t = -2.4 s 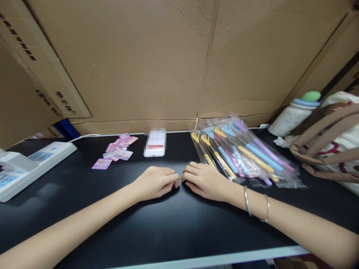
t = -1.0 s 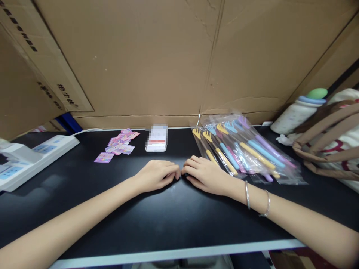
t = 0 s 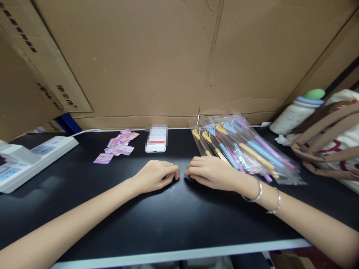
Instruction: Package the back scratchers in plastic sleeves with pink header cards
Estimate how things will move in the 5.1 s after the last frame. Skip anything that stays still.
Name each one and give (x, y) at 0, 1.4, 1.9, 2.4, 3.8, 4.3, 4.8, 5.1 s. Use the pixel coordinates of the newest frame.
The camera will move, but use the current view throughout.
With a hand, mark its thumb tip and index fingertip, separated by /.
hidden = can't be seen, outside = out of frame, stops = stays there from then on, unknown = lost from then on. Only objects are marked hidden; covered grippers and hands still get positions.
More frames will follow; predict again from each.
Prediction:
yellow back scratcher in clear sleeve: (207, 152) (198, 185) (196, 179) (201, 190) (191, 192) (189, 192) stops
left hand: (172, 174)/(175, 179) (175, 175)/(186, 172) (179, 185)/(190, 172) (172, 170)/(181, 166) (173, 172)/(186, 167) (172, 171)/(185, 166) stops
right hand: (192, 174)/(188, 175) (197, 161)/(194, 158) (195, 164)/(187, 163) (190, 179)/(184, 178) (179, 141)/(177, 141) (181, 136)/(178, 137) (180, 138)/(177, 136) (179, 138)/(177, 139)

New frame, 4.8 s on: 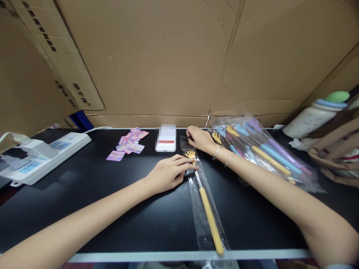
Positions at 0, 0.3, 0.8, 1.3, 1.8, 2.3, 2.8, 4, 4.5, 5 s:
yellow back scratcher in clear sleeve: (203, 194) (202, 194) (200, 194) (201, 194) (202, 196) (202, 200) (203, 200) (204, 205) stops
pink header card: (136, 149) (136, 149) (136, 149) (135, 149) (157, 136) (196, 137) (192, 147) (199, 154) (198, 136) (196, 135)
left hand: (182, 173)/(198, 169) (182, 172)/(197, 170) (182, 172)/(196, 168) (181, 172)/(185, 170) (183, 172)/(197, 168) (185, 172)/(198, 172) (185, 173)/(199, 173) (195, 139)/(192, 142) (194, 140)/(194, 146) (191, 148)/(195, 145)
right hand: (190, 139)/(188, 137) (189, 139)/(187, 139) (169, 128)/(165, 129) (136, 149)/(140, 144) (160, 137)/(154, 131) (195, 139)/(193, 137) (192, 146)/(196, 148) (200, 154)/(208, 153) (198, 138)/(200, 137) (198, 136)/(195, 132)

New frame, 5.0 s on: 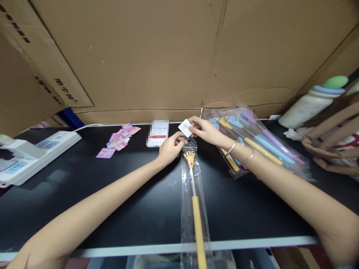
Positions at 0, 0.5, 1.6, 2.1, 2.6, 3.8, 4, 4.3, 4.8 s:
pink header card: (186, 128) (185, 127) (184, 133) (185, 133) (185, 136) (183, 140) stops
left hand: (183, 142)/(187, 138) (182, 140)/(186, 136) (184, 141)/(185, 134) (185, 138)/(186, 133) (185, 137)/(186, 134) (179, 134)/(186, 129) (179, 134)/(186, 130) (179, 135)/(186, 130) (178, 136)/(182, 134)
right hand: (189, 129)/(186, 125) (189, 127)/(184, 122) (188, 131)/(182, 127) (190, 131)/(185, 126) (189, 134)/(185, 130) (185, 134)/(185, 135) (185, 135)/(187, 137) (186, 135)/(186, 135) (186, 137)/(186, 133)

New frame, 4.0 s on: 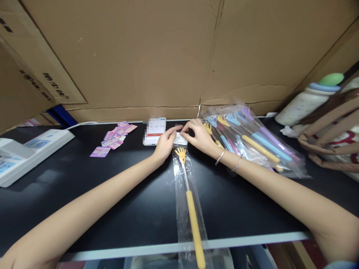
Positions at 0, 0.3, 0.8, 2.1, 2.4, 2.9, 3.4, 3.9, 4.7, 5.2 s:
yellow back scratcher in clear sleeve: (190, 194) (189, 193) (190, 194) (190, 192) (191, 193) (191, 192) (190, 191) (193, 180) (184, 174) (186, 178)
pink header card: (181, 138) (180, 138) (181, 138) (181, 139) (182, 139) (182, 139) (182, 138) (189, 121) (190, 124) (186, 128)
left hand: (176, 132)/(183, 127) (176, 132)/(183, 127) (175, 134)/(180, 132) (177, 139)/(178, 132) (178, 138)/(178, 132) (178, 137)/(176, 131) (179, 136)/(178, 130) (180, 127)/(186, 130) (185, 139)/(182, 127) (185, 146)/(186, 136)
right hand: (182, 133)/(184, 134) (183, 132)/(183, 132) (183, 134)/(183, 131) (185, 138)/(181, 136) (185, 138)/(182, 136) (185, 137)/(182, 135) (187, 138)/(183, 133) (191, 127)/(187, 121) (194, 127)/(192, 122) (192, 131)/(189, 124)

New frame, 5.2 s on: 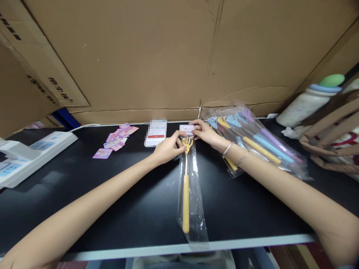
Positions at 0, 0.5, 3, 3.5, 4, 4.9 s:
pink header card: (187, 130) (184, 137) (180, 137) stops
pile of pink header cards: (116, 140) (116, 140) (116, 140) (116, 140) (120, 136) (135, 135)
right hand: (192, 132)/(189, 126) (190, 136)/(189, 133) (193, 137)/(190, 137) stops

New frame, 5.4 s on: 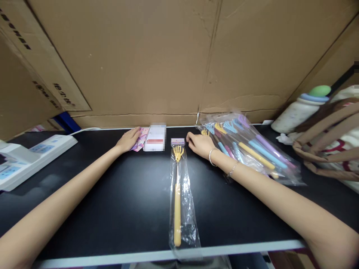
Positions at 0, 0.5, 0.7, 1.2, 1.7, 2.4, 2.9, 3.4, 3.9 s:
yellow back scratcher in clear sleeve: (179, 188) (179, 188) (179, 188) (179, 188) (179, 188) (180, 187) (181, 190) (182, 190) (109, 155)
pink header card: (177, 142) (177, 142) (177, 142) (177, 142) (177, 142) (176, 142) (174, 142) (179, 142) (115, 112)
left hand: (139, 132)/(139, 128) (135, 134)/(136, 127) (139, 143)/(139, 130) (141, 135)/(141, 127) (165, 161)/(169, 161) (167, 171)/(179, 171) (172, 175)/(180, 174) (177, 181)/(180, 182) (94, 148)/(111, 146)
right hand: (190, 141)/(188, 140) (190, 141)/(188, 141) (190, 142)/(188, 140) (190, 142)/(188, 141) (190, 142)/(188, 141) (191, 147)/(188, 147) (186, 171)/(186, 172) (189, 170)/(192, 172) (195, 166)/(193, 168)

